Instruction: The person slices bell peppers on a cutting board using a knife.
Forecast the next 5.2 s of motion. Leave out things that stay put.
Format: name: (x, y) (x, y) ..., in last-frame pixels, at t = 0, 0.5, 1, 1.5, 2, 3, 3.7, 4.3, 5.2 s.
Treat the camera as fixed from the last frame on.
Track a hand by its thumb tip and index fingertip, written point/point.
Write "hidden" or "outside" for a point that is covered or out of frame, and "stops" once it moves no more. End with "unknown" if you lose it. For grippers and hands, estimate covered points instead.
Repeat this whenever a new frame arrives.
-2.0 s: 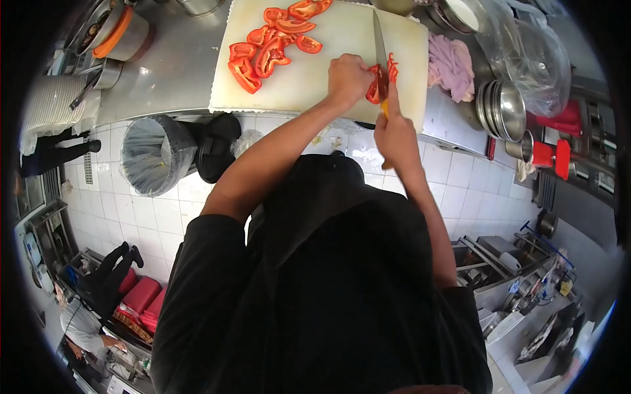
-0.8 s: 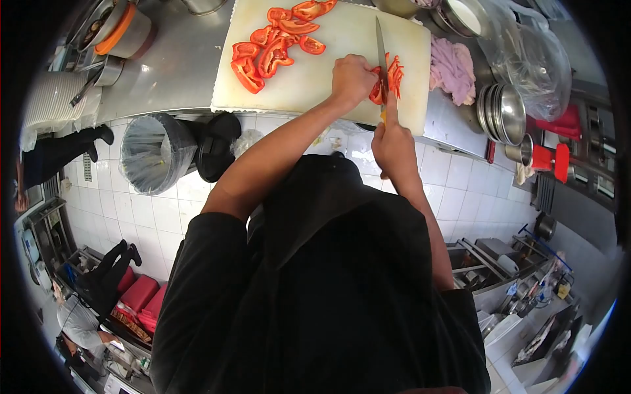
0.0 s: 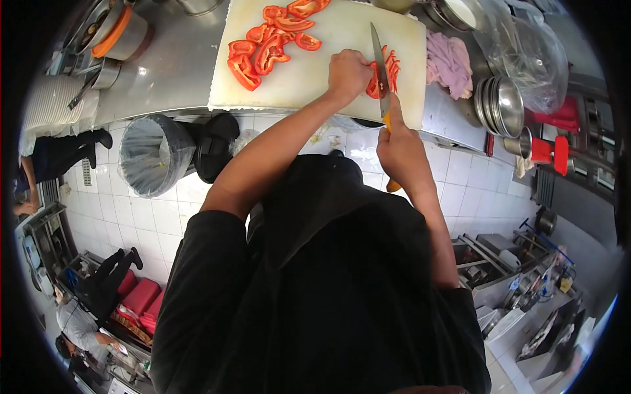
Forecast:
yellow-handled knife: (385, 102) (381, 74) (385, 99) (379, 81) (386, 72) (377, 91) (380, 54) (373, 92) (372, 91)
left hand: (368, 67)/(364, 66) (367, 68)/(364, 66) (366, 67)/(363, 67) (366, 68)/(363, 68) (366, 63)/(362, 66) (364, 79)/(365, 74) (360, 80)/(364, 78) stops
right hand: (386, 130)/(396, 95) (379, 103)/(393, 69) (388, 122)/(397, 87) (376, 107)/(389, 73) (388, 94)/(396, 64) (375, 123)/(389, 87) (381, 80)/(391, 50) (372, 124)/(385, 87) (373, 114)/(384, 77)

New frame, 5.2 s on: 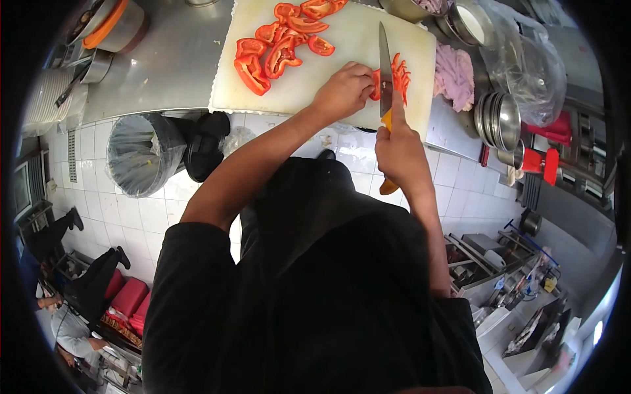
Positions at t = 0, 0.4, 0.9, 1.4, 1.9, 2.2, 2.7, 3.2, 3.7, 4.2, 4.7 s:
yellow-handled knife: (386, 105) (383, 103) (385, 69) (384, 103) (380, 98) (388, 64) (382, 103) (387, 66) (381, 104) (380, 77) (381, 99)
right hand: (387, 129)/(399, 91) (378, 135)/(395, 96) (382, 94)/(397, 64) (384, 127)/(397, 90) (372, 127)/(390, 92) (386, 87)/(399, 63) (380, 128)/(395, 93) (384, 88)/(399, 61) (378, 130)/(394, 94) (374, 101)/(393, 70) (381, 125)/(396, 89)

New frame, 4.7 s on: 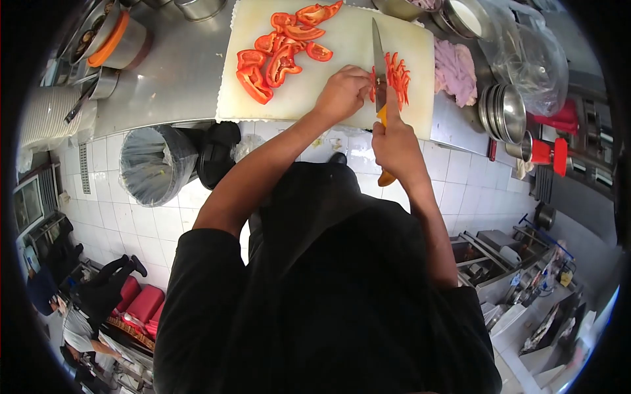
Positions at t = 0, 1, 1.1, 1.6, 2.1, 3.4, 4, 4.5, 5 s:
yellow-handled knife: (381, 99) (387, 62) (391, 62) (374, 104) (379, 101) (371, 77) (371, 73) (371, 98) (375, 100)
small red bell pepper piece: (318, 51) (318, 51) (318, 51) (324, 57) (354, 78) stops
left hand: (367, 88)/(372, 84) (365, 89)/(372, 87) (364, 89)/(373, 85) (321, 52)/(323, 45) (354, 74)/(343, 73) (354, 79)/(349, 78) (352, 78)/(349, 79) stops
right hand: (382, 125)/(395, 89) (385, 80)/(397, 55) (390, 86)/(402, 59) (373, 137)/(387, 103) (379, 131)/(389, 97) (372, 103)/(385, 64) (372, 97)/(383, 64) (368, 125)/(382, 85) (378, 122)/(384, 82)

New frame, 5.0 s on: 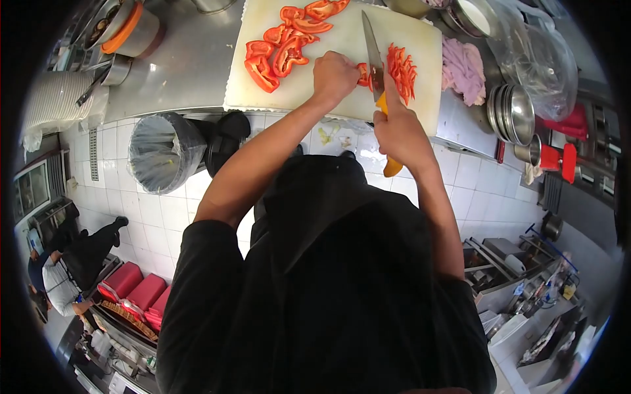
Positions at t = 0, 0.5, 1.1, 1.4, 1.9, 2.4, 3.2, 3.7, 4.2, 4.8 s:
yellow-handled knife: (380, 92) (369, 85) (377, 93) (369, 87) (378, 80) (369, 90) (382, 77) (380, 95) (376, 91) (369, 81)
right hand: (382, 113)/(390, 75) (368, 113)/(382, 77) (378, 118)/(390, 79) (368, 115)/(381, 78) (380, 102)/(388, 66) (369, 117)/(383, 79) (385, 100)/(392, 66) (385, 117)/(392, 80) (376, 118)/(388, 78) (368, 109)/(381, 76)

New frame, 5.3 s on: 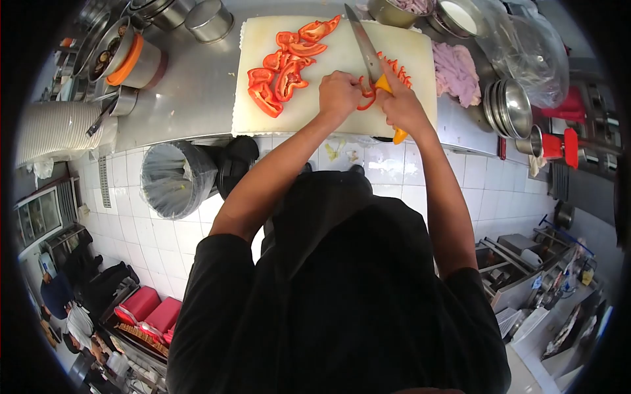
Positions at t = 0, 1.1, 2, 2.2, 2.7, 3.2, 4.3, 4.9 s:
yellow-handled knife: (378, 73) (365, 116) (381, 105) (377, 98) (372, 104) (380, 118) (373, 91) (362, 101)
long pointed red bell pepper piece: (318, 30) (329, 26) (352, 99) (352, 98) (340, 97) (354, 92) stops
left hand: (359, 82)/(357, 83) (327, 22)/(326, 12) (347, 99)/(349, 83) (343, 99)/(343, 83) (332, 101)/(330, 89) (348, 96)/(350, 87) stops
right hand: (380, 92)/(383, 61) (370, 146)/(379, 109) (381, 130)/(392, 98) (378, 121)/(386, 89) (374, 128)/(381, 96) (385, 139)/(388, 103) (378, 112)/(381, 78) (366, 131)/(374, 94)

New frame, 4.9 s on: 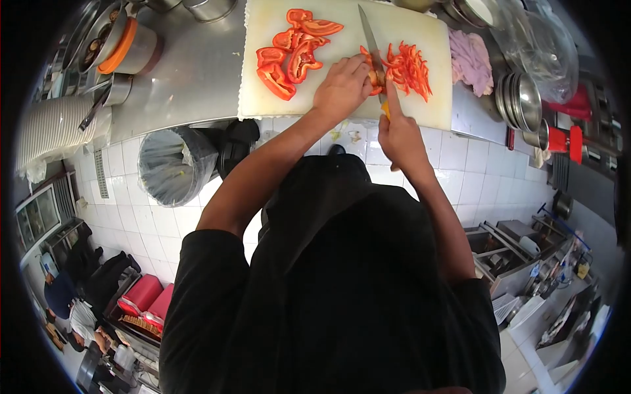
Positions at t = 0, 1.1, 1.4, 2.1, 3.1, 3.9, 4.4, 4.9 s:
yellow-handled knife: (381, 86) (384, 61) (392, 102) (388, 73) (377, 71) (382, 106) (378, 62) (386, 103)
right hand: (384, 117)/(393, 79) (384, 82)/(392, 52) (396, 126)/(400, 85) (392, 95)/(396, 62) (380, 94)/(390, 60) (383, 136)/(392, 95) (380, 82)/(388, 50) (391, 125)/(398, 84)

